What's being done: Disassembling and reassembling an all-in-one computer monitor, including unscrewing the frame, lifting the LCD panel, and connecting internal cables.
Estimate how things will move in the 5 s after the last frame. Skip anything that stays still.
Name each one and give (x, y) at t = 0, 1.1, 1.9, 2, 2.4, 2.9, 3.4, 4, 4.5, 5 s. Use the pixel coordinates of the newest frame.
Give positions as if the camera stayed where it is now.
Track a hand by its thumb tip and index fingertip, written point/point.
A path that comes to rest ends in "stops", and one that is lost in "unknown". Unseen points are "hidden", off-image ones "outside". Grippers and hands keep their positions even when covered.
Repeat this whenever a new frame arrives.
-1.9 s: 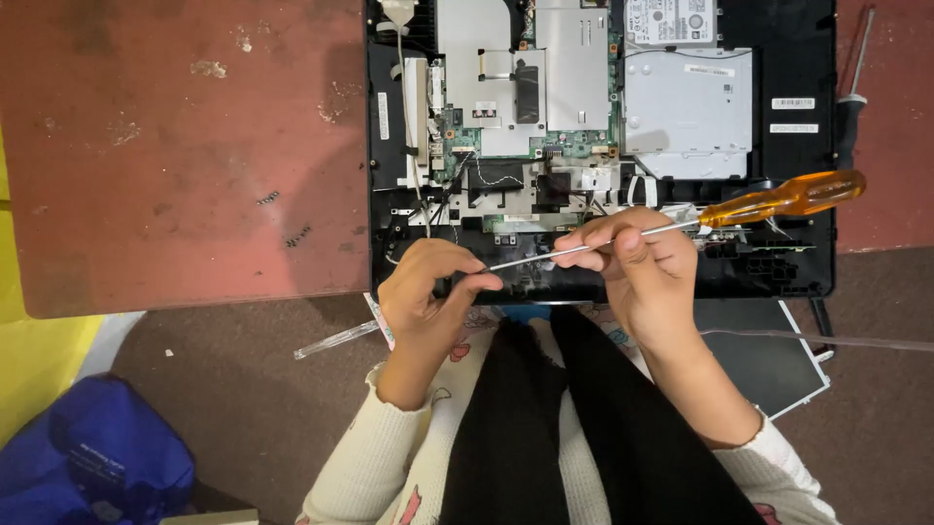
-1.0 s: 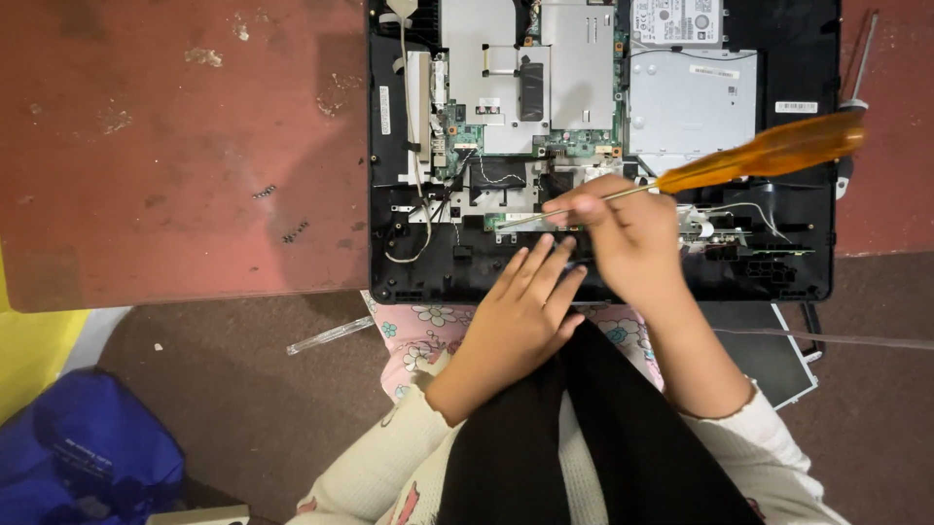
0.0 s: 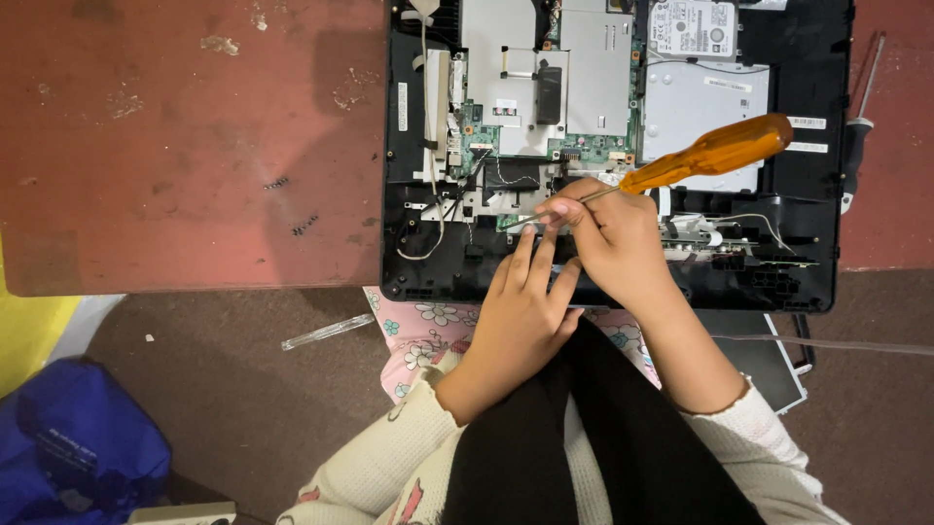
long screwdriver with translucent amber handle: (630, 184) (566, 198) (573, 156) (570, 157) (576, 159) (564, 168) (542, 208) (564, 228) (521, 200) hidden
left hand: (576, 307)/(579, 256) (576, 304)/(567, 249) (577, 298)/(566, 244) (578, 294)/(568, 239) (579, 294)/(568, 240) (569, 293)/(570, 256) (544, 229)/(560, 166) (589, 306)/(520, 138) (540, 217)/(502, 167) (533, 174)/(522, 179)
right hand: (554, 198)/(547, 213) (515, 224)/(527, 216) (503, 204)/(513, 179) (531, 190)/(506, 183) (507, 205)/(514, 166) (509, 202)/(544, 200) (529, 227)/(533, 169) (647, 241)/(581, 208) (559, 211)/(516, 156) (531, 177)/(561, 150)

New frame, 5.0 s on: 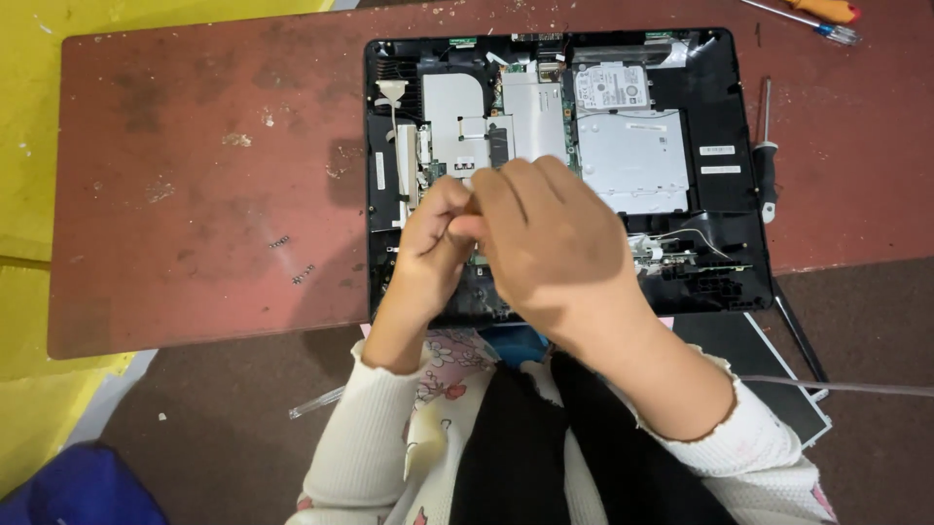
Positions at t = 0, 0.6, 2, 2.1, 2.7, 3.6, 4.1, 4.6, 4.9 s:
long screwdriver with translucent amber handle: hidden hidden (715, 249) (721, 263) (734, 284) (718, 265) (670, 228) (660, 234) (661, 238)
left hand: (478, 216)/(472, 221) (464, 202)/(488, 180) (469, 271)/(483, 281) (478, 274)/(492, 284) (502, 274)/(512, 291) (517, 279)/(529, 278) (529, 301)/(530, 274) stops
right hand: (459, 211)/(475, 190) (449, 234)/(479, 213) (587, 260)/(564, 263) (591, 271)/(568, 271) (601, 280)/(578, 274) (598, 272)/(583, 275) (594, 239)/(585, 252) stops

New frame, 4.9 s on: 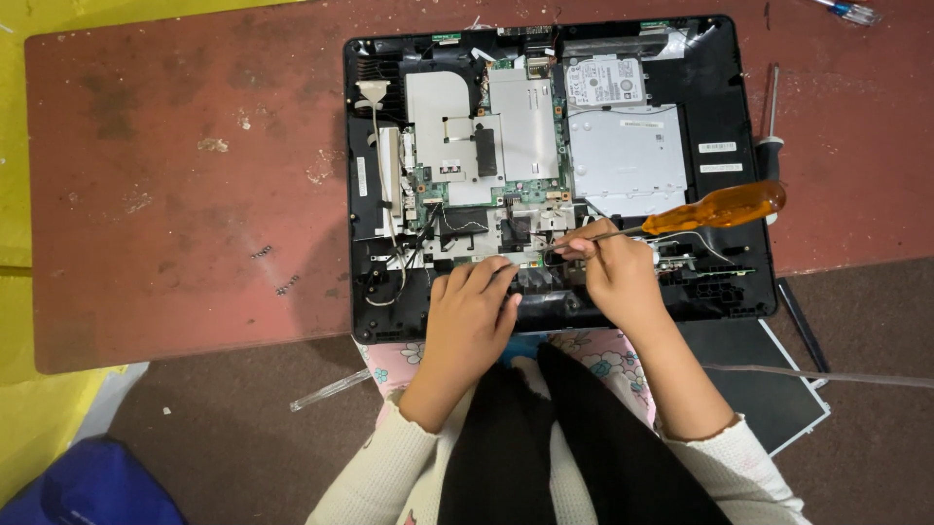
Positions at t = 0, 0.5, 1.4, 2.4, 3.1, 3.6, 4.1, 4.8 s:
long screwdriver with translucent amber handle: (651, 226) (687, 221) (680, 235) (648, 214) (620, 215) (568, 233) (557, 231) (545, 231)
left hand: (520, 296)/(517, 267) (522, 287)/(513, 253) (521, 280)/(518, 275) (523, 285)/(518, 264) (525, 281)/(521, 261) (557, 269)/(545, 244) (551, 257)/(546, 241) (544, 243)/(537, 241)
right hand: (576, 234)/(570, 250) (590, 239)/(577, 251) (581, 251)/(570, 262) (575, 233)/(570, 247) (556, 245)/(569, 250) (544, 264)/(543, 253) (540, 263)/(549, 260) (544, 261)/(542, 252)

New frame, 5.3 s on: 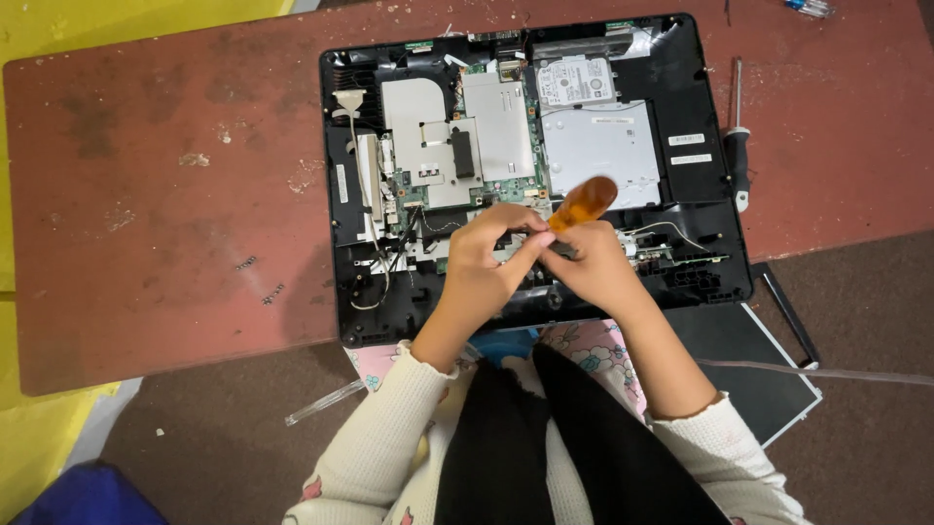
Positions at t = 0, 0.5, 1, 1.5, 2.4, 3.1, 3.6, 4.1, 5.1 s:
long screwdriver with translucent amber handle: (560, 222) (556, 234) (560, 233) (563, 235) (597, 210) (610, 223) (585, 218) (598, 206) (731, 95)
left hand: (549, 235)/(542, 224) (541, 240)/(544, 238) (533, 246)/(544, 242) (532, 242)/(545, 239) (533, 270)/(544, 248) (472, 367)/(487, 370) (502, 420)/(521, 414) (501, 391)/(515, 381) (387, 296)/(370, 267)
right hand: (536, 250)/(544, 258) (607, 225)/(589, 187) (581, 231)/(589, 200) (611, 242)/(586, 188) (649, 157)/(674, 156) (608, 220)/(638, 195) (613, 219)/(596, 178) (624, 203)/(637, 139) (756, 204)/(754, 167)

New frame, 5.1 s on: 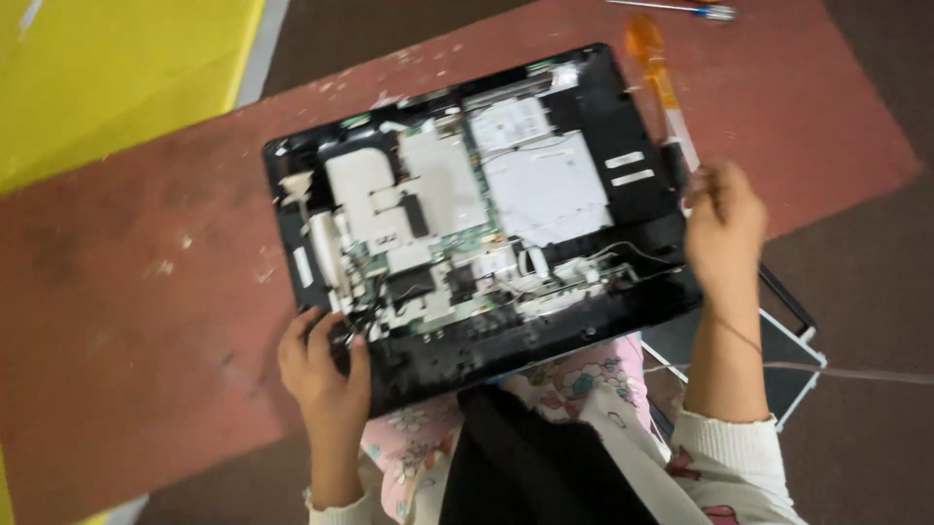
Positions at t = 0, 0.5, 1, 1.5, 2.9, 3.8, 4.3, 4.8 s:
long screwdriver with translucent amber handle: (668, 102) (694, 130) stops
left hand: (359, 342)/(337, 316) (381, 338)/(356, 308) (386, 327)/(360, 301) (369, 327)/(356, 297) (365, 312)/(362, 308) (363, 309)/(360, 298) stops
right hand: (707, 204)/(698, 170) (721, 199)/(717, 187) (671, 187)/(680, 156) (405, 283)/(410, 285) (421, 292)/(421, 284) (413, 293)/(417, 287) stops

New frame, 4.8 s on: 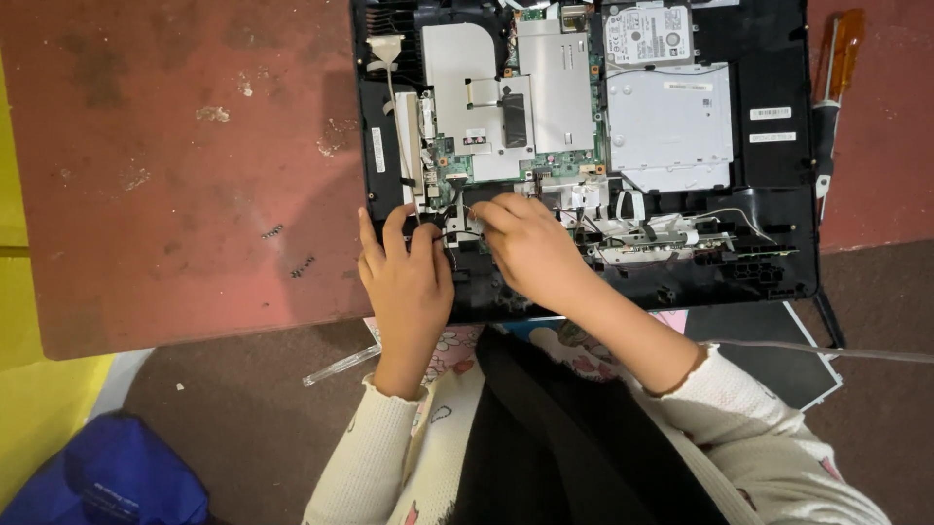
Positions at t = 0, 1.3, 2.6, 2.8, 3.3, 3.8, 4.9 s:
left hand: (435, 243)/(438, 235) (439, 243)/(442, 235) (425, 271)/(410, 246) (422, 264)/(407, 236) (611, 394)/(673, 379) (529, 324)/(539, 314) (437, 302)/(431, 280)
right hand: (491, 239)/(489, 236) (503, 233)/(498, 216) (798, 250)/(822, 210) (802, 246)/(827, 206) (841, 252)/(852, 224) (620, 358)/(607, 337) (584, 352)/(572, 337)

